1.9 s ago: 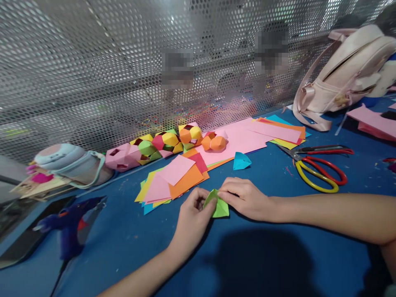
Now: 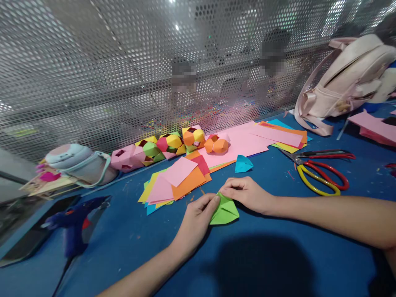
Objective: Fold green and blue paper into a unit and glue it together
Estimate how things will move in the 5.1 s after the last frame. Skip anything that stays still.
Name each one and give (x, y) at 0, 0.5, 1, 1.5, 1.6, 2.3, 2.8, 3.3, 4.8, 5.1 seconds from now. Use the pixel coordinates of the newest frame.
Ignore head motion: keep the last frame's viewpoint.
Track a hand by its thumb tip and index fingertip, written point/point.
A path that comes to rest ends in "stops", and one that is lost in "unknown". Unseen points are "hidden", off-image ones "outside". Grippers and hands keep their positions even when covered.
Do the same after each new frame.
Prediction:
green folded paper: (224, 210) (225, 212) (227, 217) (223, 212) (223, 212) (219, 204) (217, 200) (213, 201) (220, 203) (217, 194)
blue folded paper: (243, 164) (243, 164) (243, 164) (243, 164) (243, 164) (243, 164) (235, 166) (224, 203) (220, 212) (219, 207)
left hand: (221, 198)/(226, 202) (222, 199)/(226, 206) (224, 203)/(223, 214) (220, 200)/(220, 204) (220, 200)/(219, 205) (218, 198)/(214, 201) (216, 194)/(214, 193) (221, 197)/(224, 190) (219, 201)/(219, 200) (217, 197)/(214, 200)
right hand: (221, 193)/(221, 199) (221, 195)/(222, 199) (223, 197)/(224, 203) (224, 200)/(222, 204) (223, 200)/(220, 203) (231, 173)/(228, 169) (236, 165)/(236, 167) (222, 192)/(223, 194) (224, 199)/(222, 202) (222, 195)/(221, 197)

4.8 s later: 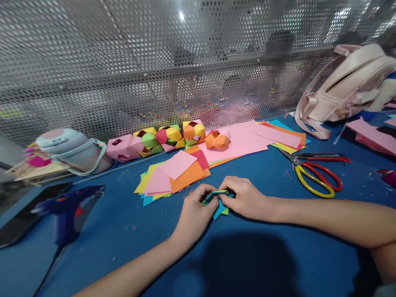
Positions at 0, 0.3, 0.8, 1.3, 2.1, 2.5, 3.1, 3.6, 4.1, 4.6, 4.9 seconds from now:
green folded paper: (219, 198) (216, 189) (214, 191) (213, 190) (212, 192) (214, 191) (216, 191) (216, 188) (216, 206) stops
blue folded paper: (218, 206) (217, 201) (221, 202) (222, 203) (221, 204) (222, 200) (222, 202) (224, 196) (224, 200) stops
left hand: (217, 196)/(218, 195) (216, 192)/(213, 195) (219, 193)/(220, 196) (220, 194)/(221, 187) (218, 194)/(219, 188) (217, 192)/(216, 193) (217, 194)/(215, 197) (217, 193)/(220, 190) (217, 192)/(222, 191) (219, 190)/(216, 197) (218, 190)/(214, 200)
right hand: (222, 194)/(221, 197) (221, 190)/(220, 192) (221, 187)/(222, 189) (222, 186)/(225, 190) (219, 193)/(221, 192) (221, 189)/(224, 192) (221, 194)/(220, 195) (224, 188)/(223, 191) (224, 190)/(224, 193) (221, 189)/(222, 190) (222, 186)/(224, 189)

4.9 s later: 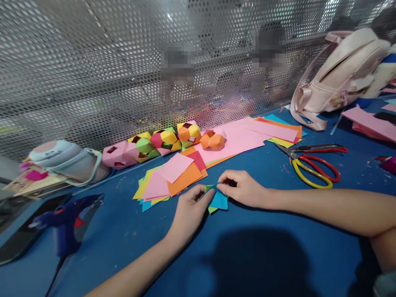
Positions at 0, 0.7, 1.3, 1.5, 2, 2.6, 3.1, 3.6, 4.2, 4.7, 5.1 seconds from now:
green folded paper: (212, 207) (215, 209) (215, 211) (217, 211) (211, 212) (209, 207) (214, 211) (213, 209) (217, 204) (213, 196) (219, 198)
blue folded paper: (219, 200) (221, 198) (220, 200) (221, 200) (215, 199) (212, 194) (219, 198) (219, 197) (220, 191) (224, 172) (218, 185)
left hand: (215, 190)/(212, 200) (215, 190)/(215, 185) (214, 193)/(216, 186) (217, 194)/(216, 186) (214, 194)/(214, 196) (211, 190)/(210, 190) (214, 193)/(216, 187) (213, 191)/(216, 183) (214, 190)/(214, 182) (211, 188)/(209, 183) (213, 193)/(210, 197)
right hand: (219, 185)/(221, 189) (221, 185)/(224, 190) (220, 192)/(226, 194) (221, 190)/(229, 194) (217, 194)/(225, 196) (218, 184)/(226, 194) (219, 186)/(220, 189) (220, 184)/(223, 189) (223, 179)/(223, 181) (229, 162)/(232, 164) (225, 179)/(225, 181)

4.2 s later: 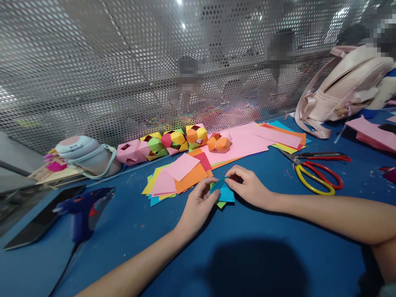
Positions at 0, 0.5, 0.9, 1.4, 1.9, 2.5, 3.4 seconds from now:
green folded paper: (221, 204) (217, 196) (224, 197) (218, 193) (216, 193) (216, 194) (222, 197)
blue folded paper: (225, 191) (229, 173) (222, 185) (222, 202) (220, 198) (222, 198) (219, 207)
left hand: (219, 190)/(219, 182) (216, 188)/(214, 183) (218, 192)/(215, 196) (218, 187)/(210, 180) (217, 186)/(217, 181) (215, 187)/(211, 187) (222, 192)/(224, 188)
right hand: (228, 180)/(228, 182) (234, 164)/(237, 166) (229, 180)/(229, 182) (225, 184)/(225, 186) (225, 186)/(227, 188) (225, 187)/(226, 186) (226, 185)/(228, 191)

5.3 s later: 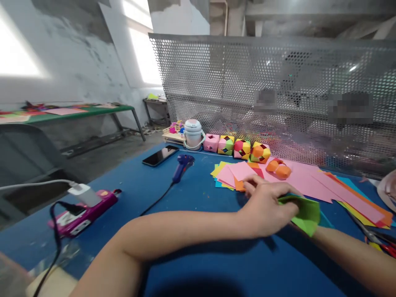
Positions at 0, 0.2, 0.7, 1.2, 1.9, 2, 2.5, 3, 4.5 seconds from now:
green folded paper: (304, 213) (318, 242) (291, 284) (223, 213) (243, 218) stops
blue folded paper: (324, 220) (341, 250) outside (236, 214) (240, 203) (241, 204) (242, 206) stops
dark blue hot glue gun: (183, 166) (183, 166) (185, 163) (247, 196) (267, 238) (264, 237) stops
left hand: (291, 207)/(309, 208) (302, 230)/(332, 234) (272, 260)/(303, 266) (223, 208)/(230, 206) (244, 216)/(243, 213) (244, 217)/(242, 215) stops
right hand: (246, 177)/(242, 174) (200, 174)/(202, 169) (175, 168)/(186, 169) (239, 208)/(237, 206) (270, 255)/(265, 243) (268, 255)/(263, 243) (267, 252)/(262, 242) (269, 255)/(263, 246) (271, 257)/(266, 247)

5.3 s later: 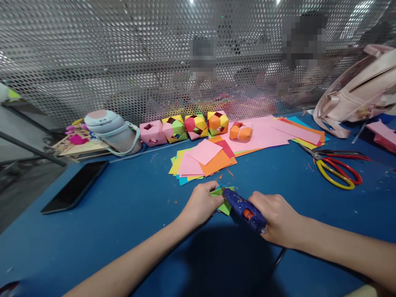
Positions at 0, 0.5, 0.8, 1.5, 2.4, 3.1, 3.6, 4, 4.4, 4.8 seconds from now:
green folded paper: (224, 201) (224, 201) (223, 201) (224, 201) (224, 202) (227, 206) (239, 217) (244, 224) (243, 227) (244, 230)
blue folded paper: (220, 187) (219, 187) (220, 188) (221, 188) (219, 187) (238, 209) (233, 202) (258, 227) (257, 233) (259, 235)
dark blue hot glue gun: (246, 210) (246, 211) (245, 211) (246, 213) (248, 205) (256, 177) stops
left hand: (225, 197)/(219, 199) (224, 197)/(219, 199) (225, 197)/(220, 199) (225, 198)/(220, 200) (222, 198)/(218, 199) (225, 205)/(224, 204) (235, 210)/(235, 212) (246, 214)/(241, 216) (239, 209)/(236, 218) (240, 211)/(238, 218)
right hand: (255, 214)/(250, 213) (258, 216)/(252, 215) (258, 218)/(252, 215) (258, 217)/(253, 216) (258, 213)/(254, 211) (255, 187)/(267, 188) (243, 209)/(239, 199) (247, 206)/(248, 212) (245, 211)/(243, 210) (250, 210)/(244, 216)

